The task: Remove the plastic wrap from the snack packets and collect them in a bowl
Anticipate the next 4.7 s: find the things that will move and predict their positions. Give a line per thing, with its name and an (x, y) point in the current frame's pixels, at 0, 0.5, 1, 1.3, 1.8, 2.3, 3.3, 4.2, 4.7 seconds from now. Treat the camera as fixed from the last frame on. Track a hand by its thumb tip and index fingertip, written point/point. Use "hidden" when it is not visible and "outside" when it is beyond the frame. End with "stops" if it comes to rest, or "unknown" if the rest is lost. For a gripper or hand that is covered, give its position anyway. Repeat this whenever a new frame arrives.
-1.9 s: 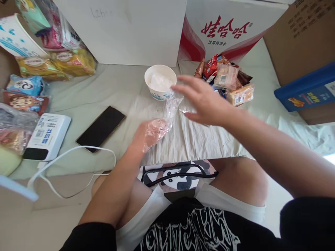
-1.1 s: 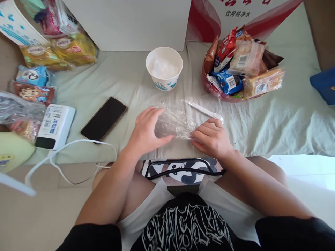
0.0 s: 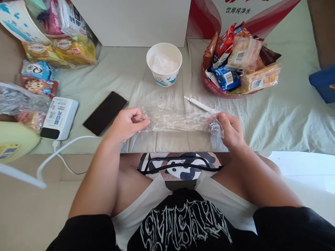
clear plastic wrap sheet: (178, 121) (175, 125) (178, 123) (175, 122) (174, 124) (177, 129) (173, 147) (179, 125) (183, 126)
left hand: (152, 123)/(133, 122) (152, 124)/(136, 123) (153, 117)/(147, 121) (150, 108)/(146, 112) (149, 116)/(143, 118) (150, 122)/(147, 127) (166, 139)/(159, 135) (165, 123)/(163, 115) (164, 107)/(166, 103)
right hand: (216, 113)/(208, 121) (200, 128)/(202, 131) (207, 107)/(208, 116) (205, 115)/(209, 107) (206, 120)/(210, 112) (208, 121)/(209, 116) (179, 142)/(178, 138) (187, 126)/(194, 127) (188, 118)/(196, 119)

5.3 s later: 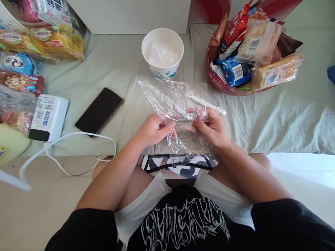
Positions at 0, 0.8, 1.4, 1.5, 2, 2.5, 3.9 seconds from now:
clear plastic wrap sheet: (177, 113) (187, 130) (186, 124) (185, 127) (182, 127) (187, 111) hidden
left hand: (178, 126)/(178, 128) (171, 119)/(175, 122) (178, 124)/(179, 109) (177, 124)/(178, 117) (166, 112)/(165, 123) (163, 108)/(160, 107) (157, 92)/(155, 107)
right hand: (192, 118)/(197, 122) (204, 117)/(202, 104) (192, 122)/(196, 125) (194, 121)/(197, 121) (203, 116)/(198, 130) (201, 114)/(205, 116) unknown

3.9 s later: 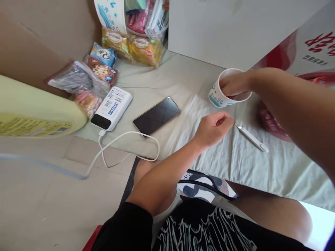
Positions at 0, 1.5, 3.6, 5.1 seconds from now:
red bowl filled with snacks: (277, 120) outside outside hidden
left hand: (237, 119)/(227, 129) (326, 108)/(307, 109) (291, 111)/(286, 107) (181, 115)/(190, 112)

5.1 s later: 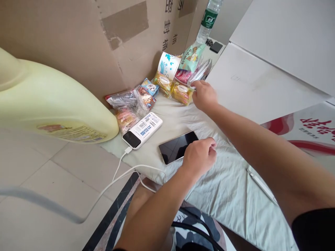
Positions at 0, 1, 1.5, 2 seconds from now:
clear plastic bowl: (193, 72) (193, 51) (183, 93) (207, 64)
wrapped yellow snack bundle: hidden (192, 62) (185, 95) (207, 79)
wrapped bright pink labelled packets: (186, 74) (198, 35) (187, 80) hidden
wrapped blue and white packets: hidden (198, 19) (198, 69) (199, 113)
left hand: (209, 150)/(216, 149) (214, 152)/(220, 153) (216, 154)/(222, 155) (210, 142)/(213, 139)
right hand: (196, 94)/(188, 89) (207, 54)/(204, 57) (201, 94)/(203, 98) (241, 72)/(241, 68)

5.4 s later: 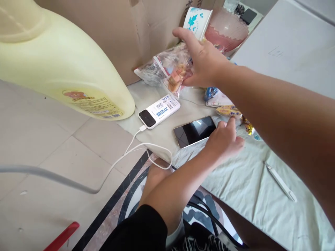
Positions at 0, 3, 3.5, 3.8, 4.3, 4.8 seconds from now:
wrapped brown and pink snack bundle: (177, 70) hidden (280, 172) (287, 175) (301, 181) (306, 183)
wrapped small pink snack bundle: (165, 73) hidden (273, 171) (278, 167) (286, 159) (301, 163)
left hand: (238, 137)/(236, 124) (247, 151)/(243, 159) (268, 164)/(257, 146) unknown

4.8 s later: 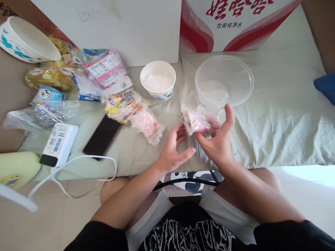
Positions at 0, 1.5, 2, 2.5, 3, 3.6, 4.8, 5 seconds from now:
white utility knife: hidden hidden (204, 122) (200, 127) (196, 134) (209, 118) (205, 115) (205, 115)
wrapped brown and pink snack bundle: (199, 122) (194, 124) (177, 119) (177, 119) (172, 114) (193, 129) (195, 131) (196, 137)
left hand: (197, 152)/(190, 130) (188, 140)/(178, 119) (182, 130)/(173, 114) (186, 131)/(171, 110) (177, 127)/(159, 108) (193, 147)/(188, 129) (171, 129)/(171, 129) (169, 137)/(168, 137)
right hand: (192, 133)/(220, 105) (191, 136)/(199, 127) (211, 128)/(209, 125) (206, 136)/(202, 143) (208, 144)/(213, 154) (216, 127)/(213, 118) (217, 137)/(214, 140) (215, 151)/(208, 151)

